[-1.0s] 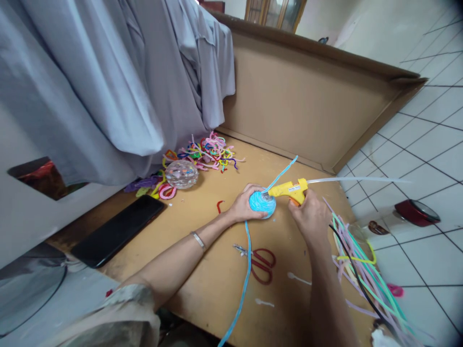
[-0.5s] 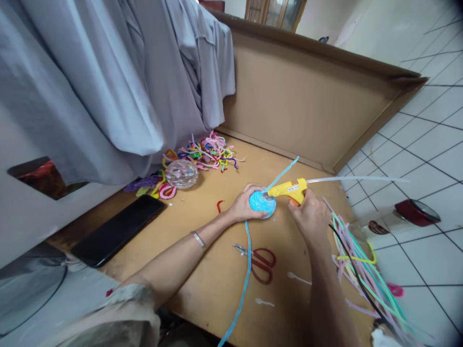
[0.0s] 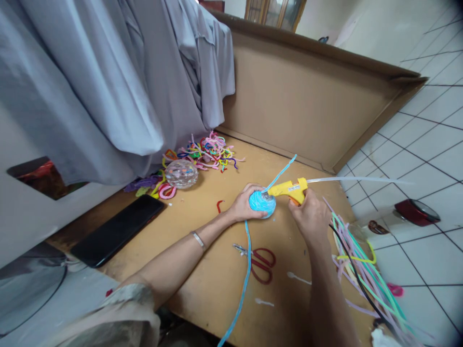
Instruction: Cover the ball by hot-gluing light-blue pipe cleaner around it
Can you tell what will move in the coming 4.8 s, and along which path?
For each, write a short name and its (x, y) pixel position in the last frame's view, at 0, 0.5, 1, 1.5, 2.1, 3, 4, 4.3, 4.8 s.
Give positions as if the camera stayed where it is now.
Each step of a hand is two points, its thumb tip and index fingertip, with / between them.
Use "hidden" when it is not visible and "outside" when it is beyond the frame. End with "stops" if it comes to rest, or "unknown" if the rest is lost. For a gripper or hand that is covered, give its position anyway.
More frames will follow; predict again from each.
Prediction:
yellow hot glue gun: (291, 189) (291, 190) (291, 189) (293, 189) (293, 190) (288, 205) (290, 222) (291, 230) hidden
right hand: (293, 200)/(300, 195) (293, 200)/(301, 195) (293, 200)/(300, 195) (293, 200)/(301, 196) (292, 199)/(300, 196) (285, 209)/(295, 212) (274, 197)/(276, 202) (273, 201)/(276, 206) (266, 204)/(268, 207)

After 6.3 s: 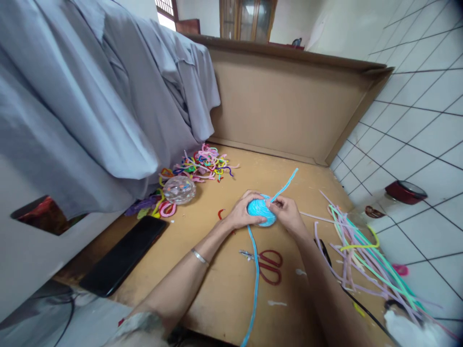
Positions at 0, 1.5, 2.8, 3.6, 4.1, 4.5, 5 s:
right hand: (266, 204)/(267, 206) (264, 205)/(266, 208) (261, 203)/(265, 206) (275, 201)/(265, 198) (269, 203)/(259, 197) (269, 203)/(258, 199) (269, 202)/(262, 201)

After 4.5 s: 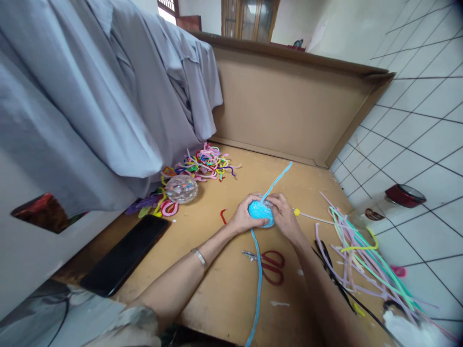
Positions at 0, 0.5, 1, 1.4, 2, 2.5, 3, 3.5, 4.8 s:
yellow hot glue gun: (296, 213) (296, 213) (296, 213) (296, 213) (296, 213) (296, 213) (296, 213) (296, 213) (295, 191)
right hand: (271, 204)/(261, 200) (272, 203)/(264, 202) (266, 207)/(266, 202) (268, 207)/(267, 202) (267, 209)/(267, 202) (266, 212)/(266, 200) (268, 203)/(267, 198) (277, 196)/(280, 208) (295, 198)/(305, 194)

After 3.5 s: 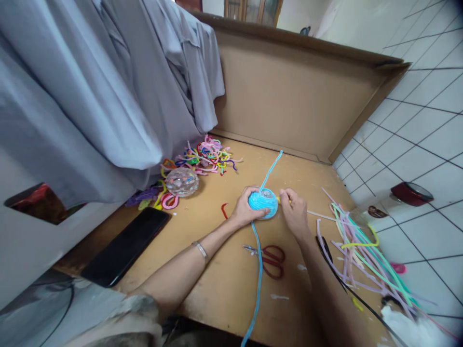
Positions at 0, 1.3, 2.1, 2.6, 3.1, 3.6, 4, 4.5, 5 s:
yellow hot glue gun: (291, 203) (300, 187) (284, 185) stops
right hand: (280, 192)/(282, 204) (298, 194)/(308, 190) (290, 193)/(294, 193) (292, 193)/(294, 194) stops

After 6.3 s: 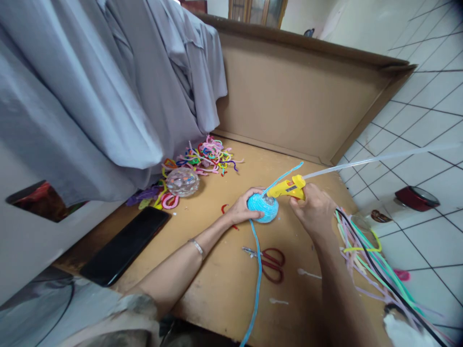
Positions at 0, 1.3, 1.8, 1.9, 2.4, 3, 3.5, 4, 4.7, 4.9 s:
yellow hot glue gun: (289, 187) (289, 187) (300, 185) (305, 187) (298, 205) (307, 215) stops
left hand: (265, 218)/(265, 195) (264, 217)/(264, 195) (264, 216)/(263, 195) (263, 216)/(262, 194) (265, 218)/(265, 197) (265, 220)/(268, 200) (265, 220)/(268, 200) (265, 215)/(267, 200) (262, 203)/(264, 199) (261, 202)/(264, 199)
right hand: (296, 196)/(298, 197) (295, 196)/(297, 197) (298, 194)/(304, 193) (301, 194)/(308, 194) (300, 208)/(309, 210) (274, 195)/(272, 195) (270, 201)/(270, 203) (269, 204)/(267, 204) (267, 205)/(264, 206) (266, 205)/(264, 206)

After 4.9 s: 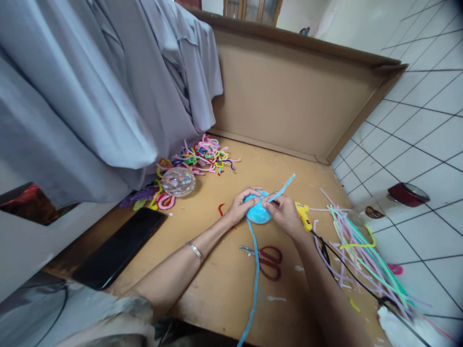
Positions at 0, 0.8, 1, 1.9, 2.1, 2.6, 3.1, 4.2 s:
right hand: (263, 204)/(261, 205) (265, 206)/(262, 203) (267, 202)/(261, 199) (264, 203)/(252, 197) (266, 203)/(254, 194) (261, 205)/(255, 205) stops

